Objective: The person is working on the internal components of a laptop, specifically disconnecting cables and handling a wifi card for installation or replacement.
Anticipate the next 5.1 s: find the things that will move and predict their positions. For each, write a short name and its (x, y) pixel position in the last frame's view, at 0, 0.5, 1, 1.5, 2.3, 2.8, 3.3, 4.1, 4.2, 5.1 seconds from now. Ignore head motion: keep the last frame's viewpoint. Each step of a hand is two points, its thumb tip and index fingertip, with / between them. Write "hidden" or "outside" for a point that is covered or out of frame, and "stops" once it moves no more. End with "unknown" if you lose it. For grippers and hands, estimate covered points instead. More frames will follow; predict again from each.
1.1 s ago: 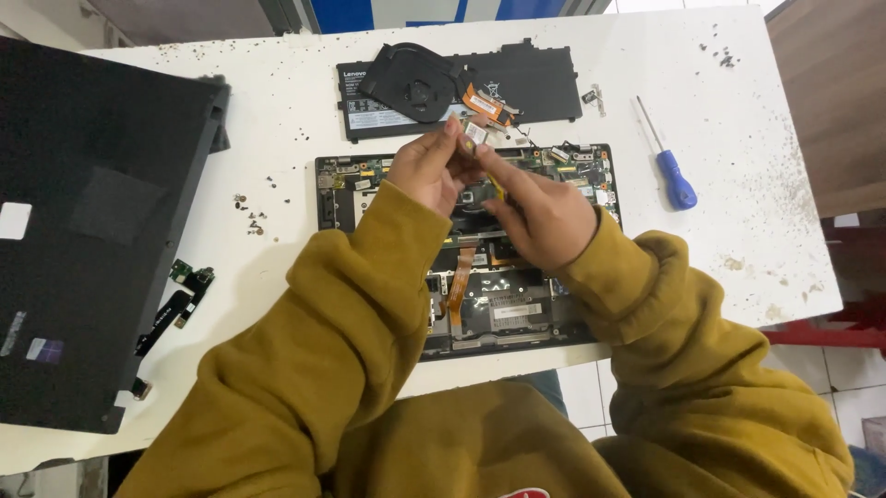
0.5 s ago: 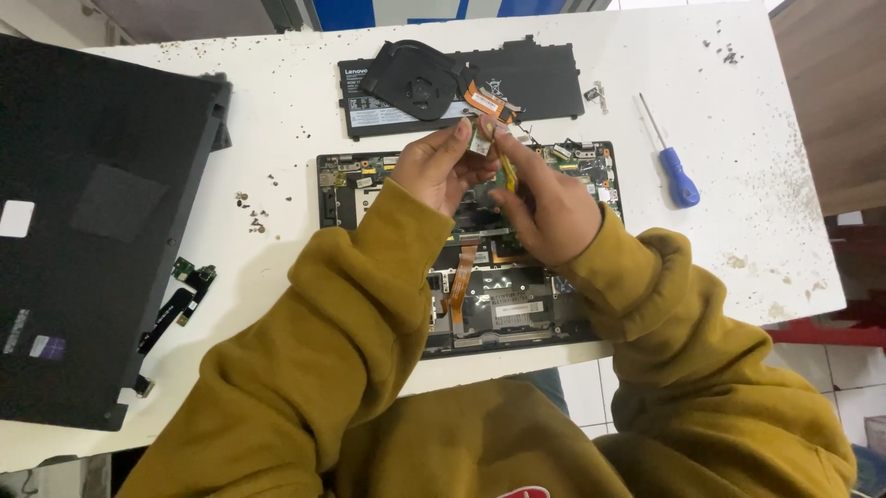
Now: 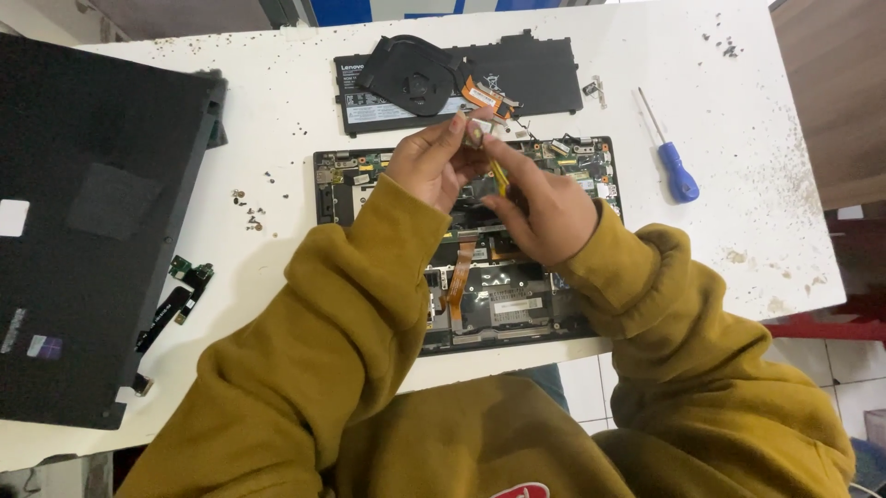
small green wifi card with white label: (475, 131) (470, 124) (470, 130) (471, 130) (497, 158) (510, 165) (484, 135) stops
yellow-handled small brush: (501, 178) (509, 167) (512, 170) (514, 168) (527, 173) (536, 169) (523, 168) (521, 170) (516, 177) (520, 170)
left hand: (460, 116)/(480, 127) (455, 119)/(471, 106) (459, 118)/(482, 101) (460, 117)/(485, 100) (508, 163)/(507, 138) (512, 161)/(505, 152) (475, 127)/(494, 117) (483, 134)/(503, 124) (480, 131)/(501, 127) (474, 127)/(496, 127)
right hand: (491, 200)/(491, 143) (499, 187)/(497, 131) (501, 185)/(498, 137) (498, 185)/(501, 131) (510, 175)/(510, 170) (521, 174)/(526, 164) (512, 182)/(511, 125) (503, 183)/(513, 112) (501, 194)/(506, 127) (505, 183)/(507, 118)

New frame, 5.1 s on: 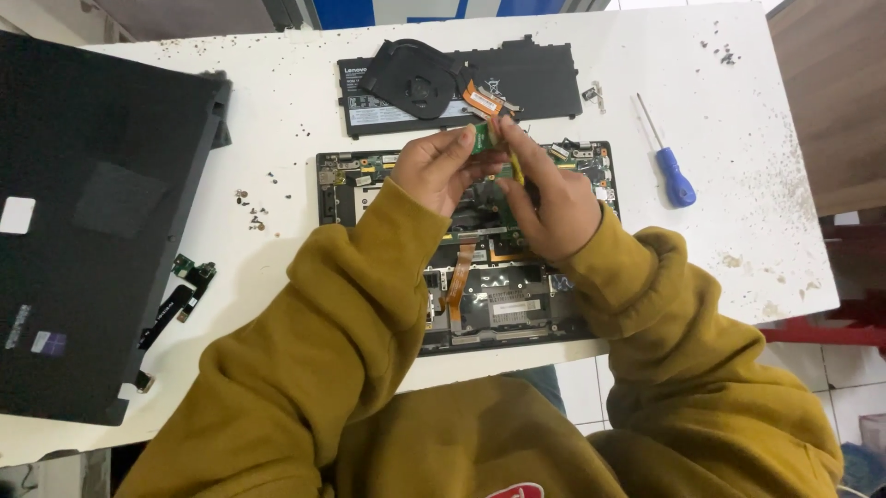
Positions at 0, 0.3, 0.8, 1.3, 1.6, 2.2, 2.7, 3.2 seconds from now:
small green wifi card with white label: (483, 137) (479, 145) (485, 132) (484, 152) (479, 156) (455, 127) (458, 140) hidden
yellow-handled small brush: (518, 172) (509, 178) (575, 135) (600, 113) (608, 101) (604, 109) (604, 109) (598, 88)
left hand: (473, 129)/(495, 130) (471, 130)/(492, 126) (470, 136)/(488, 111) (468, 130)/(482, 118) (491, 158)/(488, 152) (437, 137)/(431, 101) (461, 150)/(466, 128) (477, 179)/(481, 152)
right hand: (503, 184)/(505, 120) (499, 190)/(495, 132) (563, 134)/(593, 82) (590, 115)/(599, 86) (603, 105)/(611, 93) (593, 117)/(604, 98) (607, 121)/(608, 94) (569, 137)/(554, 134)

